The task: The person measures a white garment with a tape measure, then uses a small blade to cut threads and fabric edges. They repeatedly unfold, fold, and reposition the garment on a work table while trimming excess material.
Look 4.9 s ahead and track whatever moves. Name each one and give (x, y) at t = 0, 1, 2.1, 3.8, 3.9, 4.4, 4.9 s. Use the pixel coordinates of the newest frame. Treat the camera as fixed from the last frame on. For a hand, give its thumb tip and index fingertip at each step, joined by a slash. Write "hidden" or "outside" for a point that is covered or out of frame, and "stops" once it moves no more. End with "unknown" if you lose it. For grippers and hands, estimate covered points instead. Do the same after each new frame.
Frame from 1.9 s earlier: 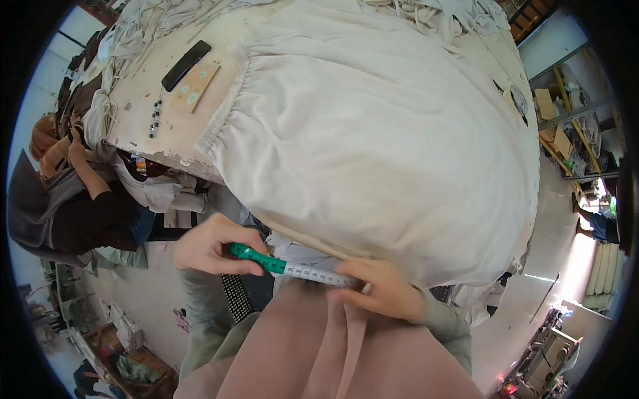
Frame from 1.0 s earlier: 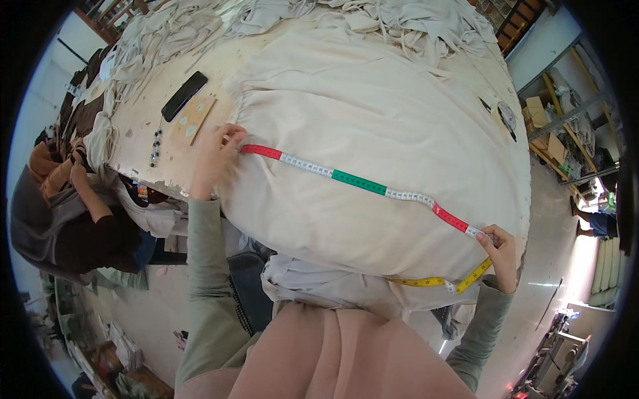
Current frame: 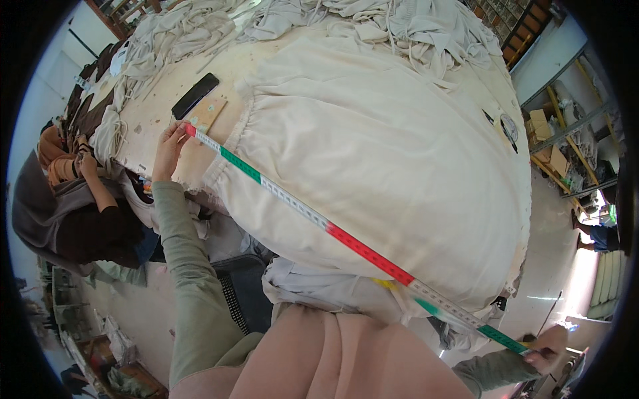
multicolored tape measure: (359, 248) (470, 214) (449, 200) (340, 248) (340, 248) (331, 261) (380, 317)
white garment with elastic waistband: (374, 170) (374, 170) (371, 178) (216, 304) (220, 301) hidden hidden
left hand: (185, 124)/(191, 124) (222, 132)/(220, 131) (193, 127)/(202, 124) (196, 334)/(177, 314) (200, 335)/(181, 314) (293, 292)/(297, 270) (257, 290)/(263, 279)
right hand: (523, 361)/(532, 348) (519, 240)/(517, 237) (513, 229)/(514, 223) (404, 202)/(400, 195) (404, 202)/(400, 195) (376, 270)/(364, 251) (481, 350)/(477, 335)

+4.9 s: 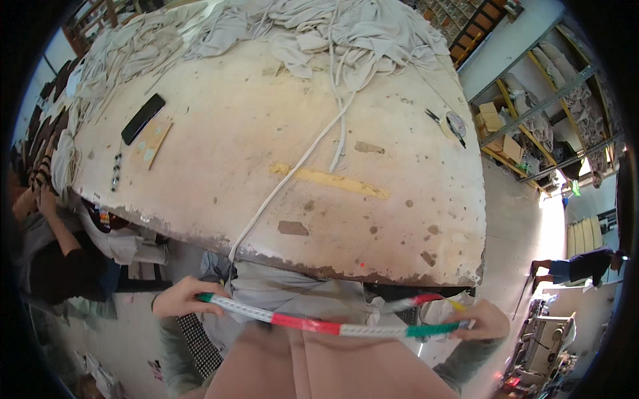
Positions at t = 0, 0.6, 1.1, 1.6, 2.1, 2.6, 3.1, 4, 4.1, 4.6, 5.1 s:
multicolored tape measure: (334, 328) (345, 278) stops
white garment with elastic waistband: (344, 52) (344, 52) (355, 61) (386, 45) (389, 173) (369, 197) (340, 192) (331, 213) (328, 214) (339, 231) (320, 238)
left hand: (219, 312)/(223, 300) (303, 191)/(311, 173) (366, 103)/(358, 87) (373, 77)/(389, 72) (323, 348)/(340, 346) (261, 198)/(267, 181) (245, 236)/(224, 216) (169, 240)/(117, 212) (167, 254)/(117, 235) (81, 230)/(75, 219) (252, 259)/(257, 240)
right hand: (454, 340)/(447, 327) (415, 266)/(410, 260) (485, 284)/(488, 274) (434, 228)/(417, 221) (374, 191)/(371, 188) (432, 204)/(436, 191) (377, 228)/(383, 206) (303, 296)/(326, 244) (260, 292)/(274, 236) (483, 259)/(493, 233) (392, 276)/(383, 254)

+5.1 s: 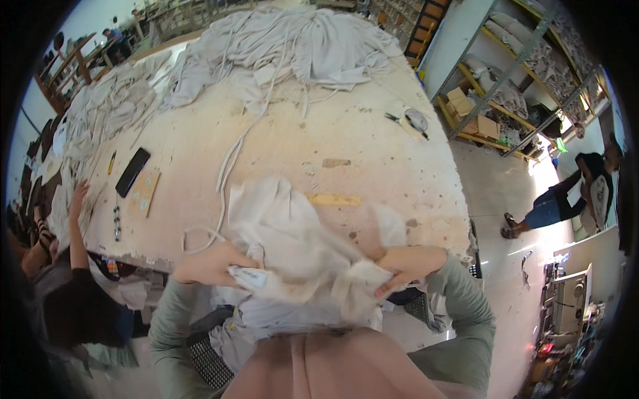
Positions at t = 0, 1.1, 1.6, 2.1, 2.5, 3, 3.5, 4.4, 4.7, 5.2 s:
white garment with elastic waistband: (300, 249) (302, 171) (314, 178) (322, 178) (334, 188) (331, 184) (310, 193) (276, 197) (276, 198) (282, 197)
left hand: (248, 280)/(250, 263) (160, 269)/(157, 257) (315, 275)/(326, 269) (379, 242)/(389, 248) (391, 248)/(393, 234) (363, 236)/(370, 226) (252, 245)/(256, 236) (186, 272)/(194, 253) (184, 272)/(193, 251) (207, 272)/(209, 250)
right hand: (379, 274)/(368, 255) (444, 233)/(448, 221) (448, 238)/(447, 227) (437, 260)/(454, 256) (444, 271)/(465, 266) (453, 268)/(474, 268) (475, 248)/(487, 247) (414, 234)/(421, 224) (423, 229)/(430, 221) (332, 268)/(313, 269)

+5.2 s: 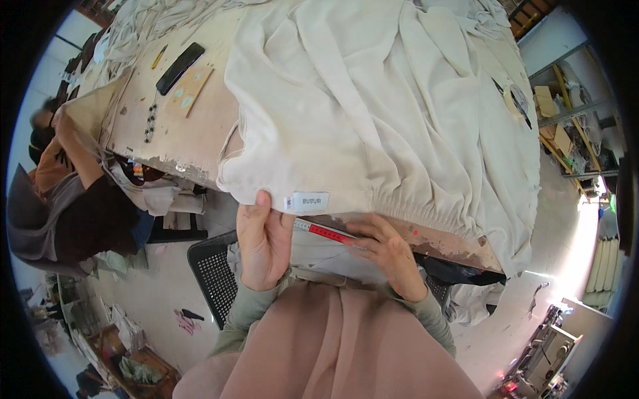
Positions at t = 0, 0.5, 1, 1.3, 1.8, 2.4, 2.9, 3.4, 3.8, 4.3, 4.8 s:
white garment with elastic waistband: (374, 125) (411, 127) (431, 126) (430, 135) (398, 133) (416, 129) (412, 134) (407, 133) (409, 124) (423, 104) (391, 86)
left hand: (250, 198)/(259, 168) (164, 180)/(168, 170) (413, 201)/(411, 172) (303, 156)/(296, 139) (295, 202)/(281, 182) (376, 223)/(343, 183) (368, 228)/(368, 208) (386, 244)/(398, 232) (355, 232)/(381, 222) (272, 164)/(303, 139) (192, 106)/(199, 85)
right hand: (402, 229)/(377, 221) (490, 230)/(491, 219) (437, 208)/(448, 193) (443, 215)/(450, 208) (423, 217)/(438, 202) (390, 230)/(407, 208) (425, 237)/(433, 218) (443, 210)/(444, 195) (431, 185)/(430, 185) (551, 182)/(548, 204) (571, 206)/(563, 204)

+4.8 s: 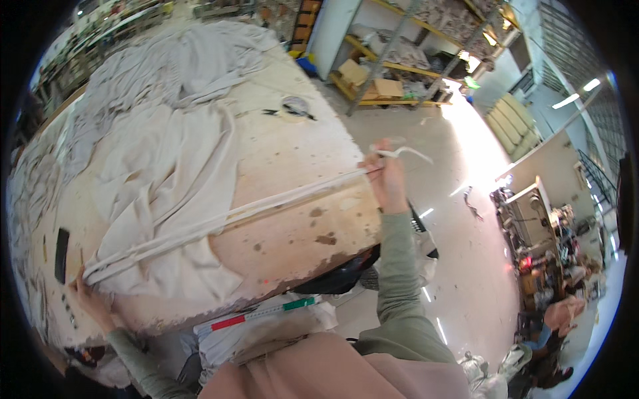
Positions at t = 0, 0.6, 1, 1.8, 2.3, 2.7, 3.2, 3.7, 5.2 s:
white garment with elastic waistband: (170, 199) (166, 207) (167, 201) (150, 215) (201, 230) (197, 233) (198, 230) (198, 224) (164, 227)
left hand: (85, 285)/(80, 266) (81, 288)/(75, 272) (82, 289)/(75, 271) (96, 257)/(94, 233) (210, 312)/(211, 300) (204, 293)/(199, 282) (195, 279)/(193, 274) (253, 265)/(251, 251) (166, 278)/(167, 267)
right hand: (387, 141)/(378, 148) (402, 151)/(387, 170) (419, 158)/(407, 171) (204, 225)/(190, 205) (307, 262)/(291, 253) (294, 239)/(288, 233) (286, 231)/(284, 227) (282, 256)/(273, 231) (219, 301)/(205, 288)

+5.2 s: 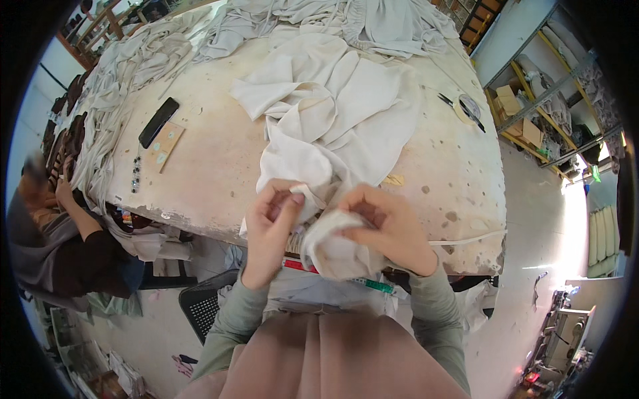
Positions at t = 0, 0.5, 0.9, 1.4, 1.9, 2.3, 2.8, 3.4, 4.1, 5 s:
white garment with elastic waistband: (324, 145) (325, 163) (311, 172) (304, 165) (347, 195) (356, 179) (336, 190) (353, 176) (358, 185) (351, 196)
left hand: (290, 193)/(297, 184) (277, 255)/(272, 236) (265, 329)/(271, 314) (126, 277)/(128, 278) (232, 232)/(226, 218) (239, 223)/(233, 206) (271, 221)/(273, 204) (286, 209)/(296, 197) (297, 185)/(306, 175) (288, 287)/(290, 272)
right hand: (348, 248)/(341, 228) (393, 197)/(392, 179) (366, 134)/(357, 117) (373, 150)/(368, 122) (417, 222)/(413, 195) (267, 244)/(276, 222) (335, 181)/(337, 169) (312, 226)/(309, 223) (371, 251)/(372, 244) (302, 275)/(297, 261)

